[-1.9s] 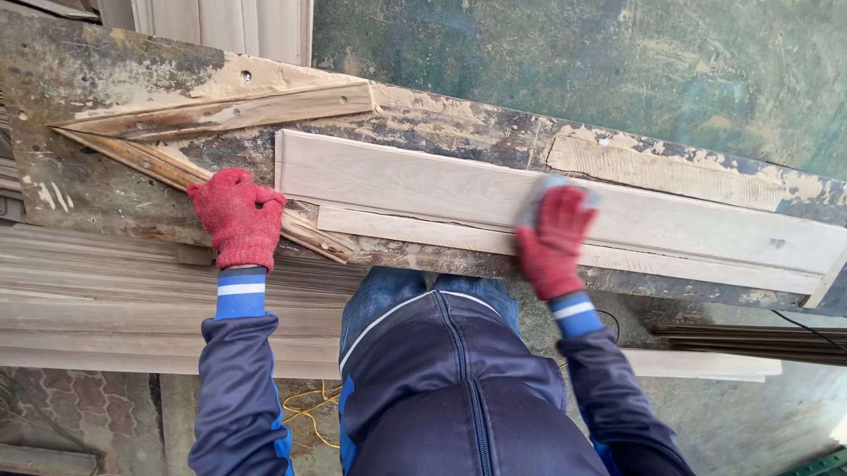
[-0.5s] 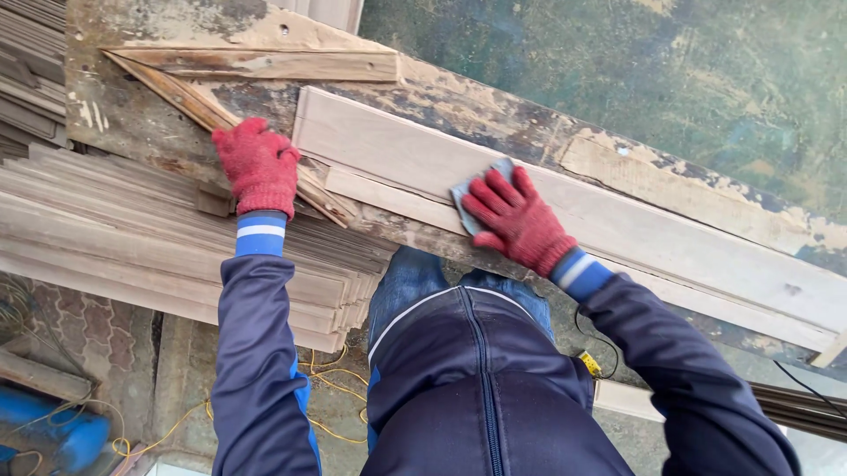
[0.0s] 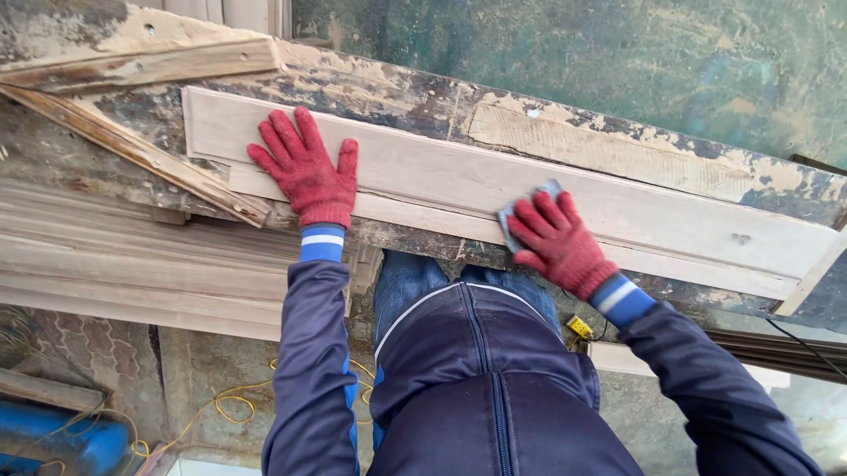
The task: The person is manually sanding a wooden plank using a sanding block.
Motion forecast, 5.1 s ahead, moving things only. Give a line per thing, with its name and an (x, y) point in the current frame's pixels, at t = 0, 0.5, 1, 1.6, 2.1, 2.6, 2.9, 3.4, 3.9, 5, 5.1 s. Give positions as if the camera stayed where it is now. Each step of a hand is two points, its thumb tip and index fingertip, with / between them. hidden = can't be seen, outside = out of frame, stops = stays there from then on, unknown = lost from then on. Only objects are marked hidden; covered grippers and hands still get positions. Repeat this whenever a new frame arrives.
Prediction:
blue-grey sanding block: (532, 216) (506, 212) (409, 186) (434, 167) (324, 149) (160, 111) (508, 186) (478, 187) (615, 213) (568, 219) (592, 224)
left hand: (353, 143)/(300, 109) (357, 143)/(304, 111) (351, 144)/(302, 112) (340, 147)/(298, 121) (301, 208)/(298, 202) (336, 228)/(331, 213) (322, 201)/(317, 183) (405, 175)/(376, 135) (400, 180)/(361, 157) (397, 178)/(353, 154) (400, 178)/(354, 153)
right hand: (511, 264)/(509, 220) (498, 260)/(484, 216) (407, 240)/(390, 191) (406, 229)/(411, 166) (317, 201)/(312, 154) (167, 172)/(148, 122) (473, 209)/(491, 170) (451, 213)/(458, 176) (578, 229)/(599, 198) (549, 245)/(547, 222) (568, 250)/(568, 228)

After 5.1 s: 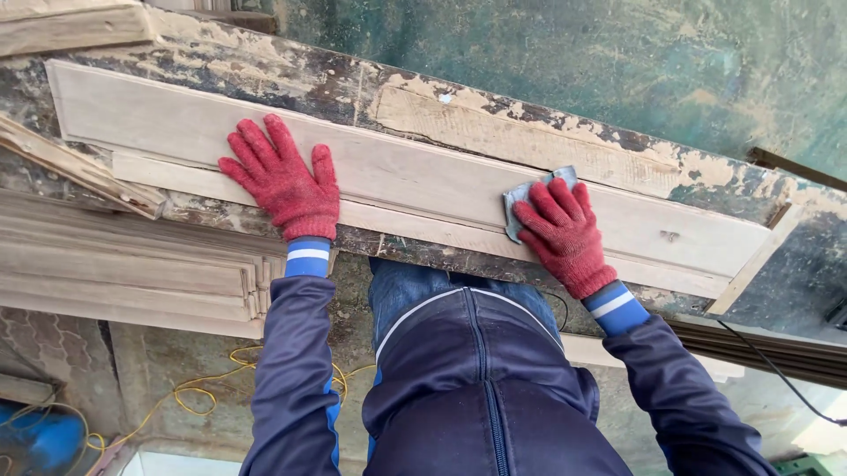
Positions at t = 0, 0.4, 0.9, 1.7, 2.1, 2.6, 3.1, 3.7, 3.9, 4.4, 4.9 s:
blue-grey sanding block: (541, 202) (375, 164) (394, 169) (397, 167) (615, 213) (457, 180) (327, 153) (430, 190) (567, 223) (596, 232) (667, 248)
left hand: (327, 147)/(270, 116) (321, 147)/(269, 118) (318, 146)/(270, 118) (319, 148)/(276, 117) (309, 146)/(268, 114) (285, 141)/(253, 109) (227, 145)/(177, 114) (213, 154)/(158, 132) (343, 170)/(279, 151) (423, 190)/(381, 163) (424, 198)/(384, 172)
right hand: (516, 231)/(516, 206) (370, 204)/(354, 176) (376, 204)/(371, 179) (386, 204)/(379, 179) (576, 239)/(588, 215) (439, 211)/(437, 187) (312, 189)/(303, 165) (415, 223)/(408, 197) (536, 248)/(543, 226) (562, 257)/(569, 239) (633, 270)/(641, 252)

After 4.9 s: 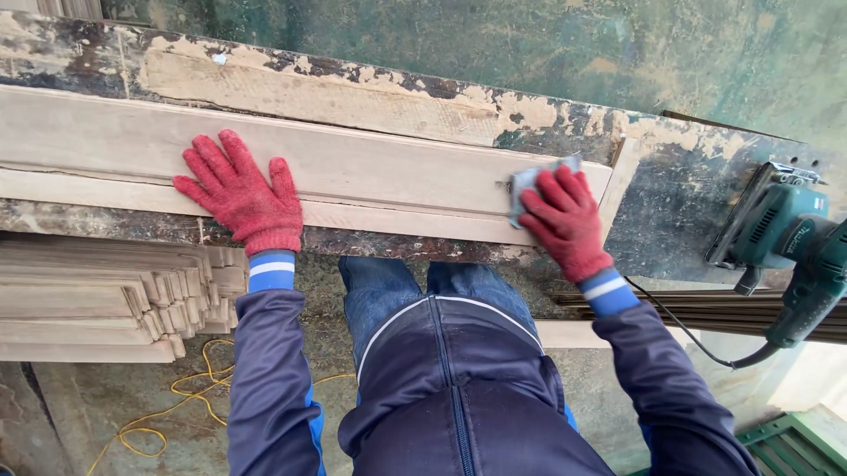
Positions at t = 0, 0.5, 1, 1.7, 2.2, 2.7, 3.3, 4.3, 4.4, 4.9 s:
blue-grey sanding block: (545, 189) (494, 179) (512, 182) (526, 178) (568, 175) (391, 164) (351, 152) outside outside (29, 63)
left hand: (283, 159)/(226, 130) (282, 160)/(230, 128) (284, 160)/(228, 128) (293, 162)/(238, 131) (286, 163)/(229, 132) (291, 164)/(233, 132) (286, 156)/(240, 127) outside stops
right hand: (517, 217)/(521, 197) (481, 214)/(476, 184) (491, 215)/(492, 193) (484, 199)/(502, 162) (523, 183)/(550, 151) (359, 199)/(360, 155) (319, 179)/(319, 134) outside outside outside

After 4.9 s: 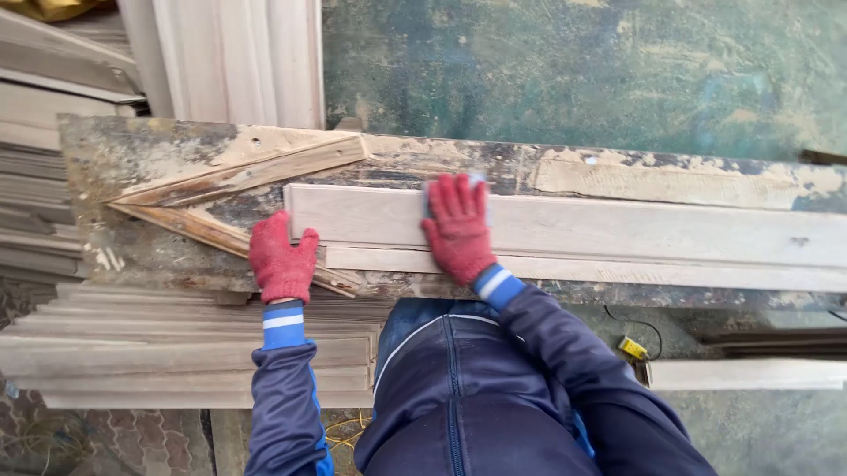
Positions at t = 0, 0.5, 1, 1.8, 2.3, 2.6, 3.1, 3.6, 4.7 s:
blue-grey sanding block: (454, 200) (631, 228) (699, 236) (822, 268) (776, 241) (762, 258) (777, 272) (824, 304) (595, 259)
left hand: (314, 232)/(285, 211) (306, 230)/(277, 212) (583, 268)/(578, 199) (574, 271)/(564, 205) (571, 270)/(558, 206) (579, 272)/(567, 207) (577, 271)/(565, 207) (572, 253)/(546, 215) (257, 225)/(258, 231)
right hand: (422, 222)/(429, 184) (589, 234)/(616, 203) (660, 241)/(691, 213) (795, 260)/(818, 241) (744, 243)/(763, 218) (727, 259)/(756, 237) (741, 279)/(763, 256) (784, 297)/(822, 284) (554, 279)/(584, 242)

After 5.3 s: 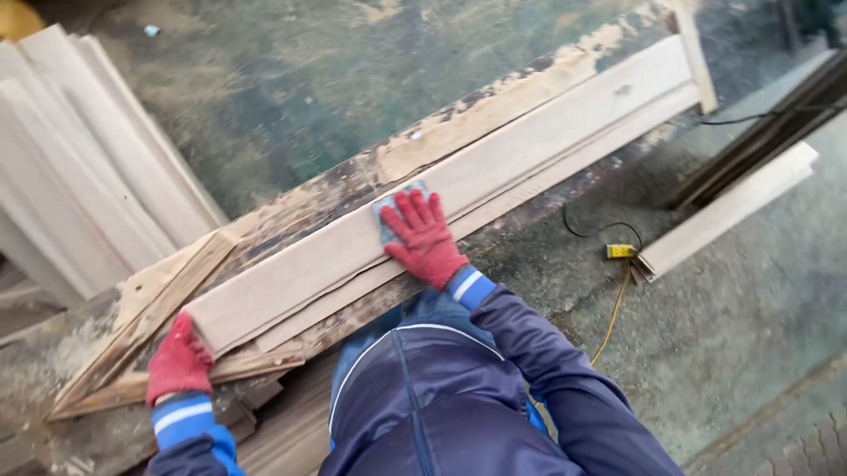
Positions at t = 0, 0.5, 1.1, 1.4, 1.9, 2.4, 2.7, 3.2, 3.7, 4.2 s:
blue-grey sanding block: (402, 212) (368, 225) (359, 252) (202, 360) (267, 334) (236, 363) (221, 369) (219, 404) (230, 397) (294, 350)
long pale wooden plank: (443, 196) (458, 178) (412, 224) (366, 266) (380, 271) (375, 281) (366, 279) (373, 271) (386, 268) (394, 258)
left hand: (177, 309)/(184, 335) (157, 303)/(199, 306) (116, 363)/(165, 311) (95, 402)/(149, 343) (209, 367)/(216, 369) (208, 375)/(213, 382) (193, 377)/(210, 386) (193, 381)/(211, 390) (195, 379)/(209, 387) (195, 367)/(210, 395)
right hand: (382, 249)/(380, 210) (353, 275)/(344, 228) (354, 294)/(333, 258) (212, 419)/(170, 393) (281, 371)/(256, 343) (251, 404)/(226, 380) (235, 414)/(217, 375) (243, 435)/(220, 416) (266, 430)/(221, 414) (315, 388)/(286, 360)

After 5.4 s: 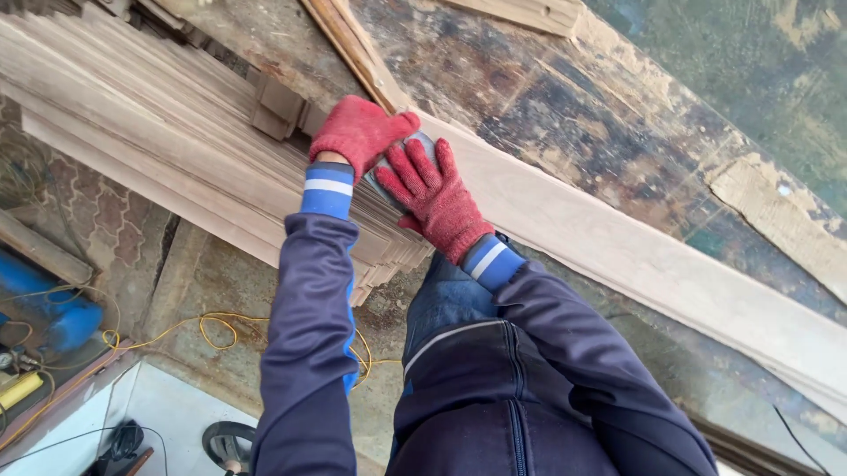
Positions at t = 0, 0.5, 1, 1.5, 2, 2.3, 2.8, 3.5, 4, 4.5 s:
blue-grey sanding block: (401, 168) (694, 309) (656, 282) (692, 305) (770, 335) (720, 308) (846, 376) outside outside (834, 372)
long pale wooden plank: (648, 268) (649, 253) (649, 253) (649, 253) (649, 253) (649, 253) (694, 274) (793, 313) (835, 328) (835, 328)
left hand: (409, 118)/(379, 137) (457, 113)/(411, 59) (627, 191)/(605, 142) (629, 193)/(604, 144) (624, 190)/(601, 143) (614, 190)/(585, 142) (630, 186)/(640, 136) (771, 282)/(778, 246) (768, 278)/(771, 242) (773, 279)/(780, 244)
right hand: (407, 227)/(381, 170) (653, 348)/(670, 295) (635, 314)/(635, 277) (672, 328)/(673, 300) (752, 357)/(752, 331) (704, 331)/(696, 311) (827, 389)/(824, 367) (826, 380)/(835, 368) (825, 375)/outside (804, 366)/(833, 358)

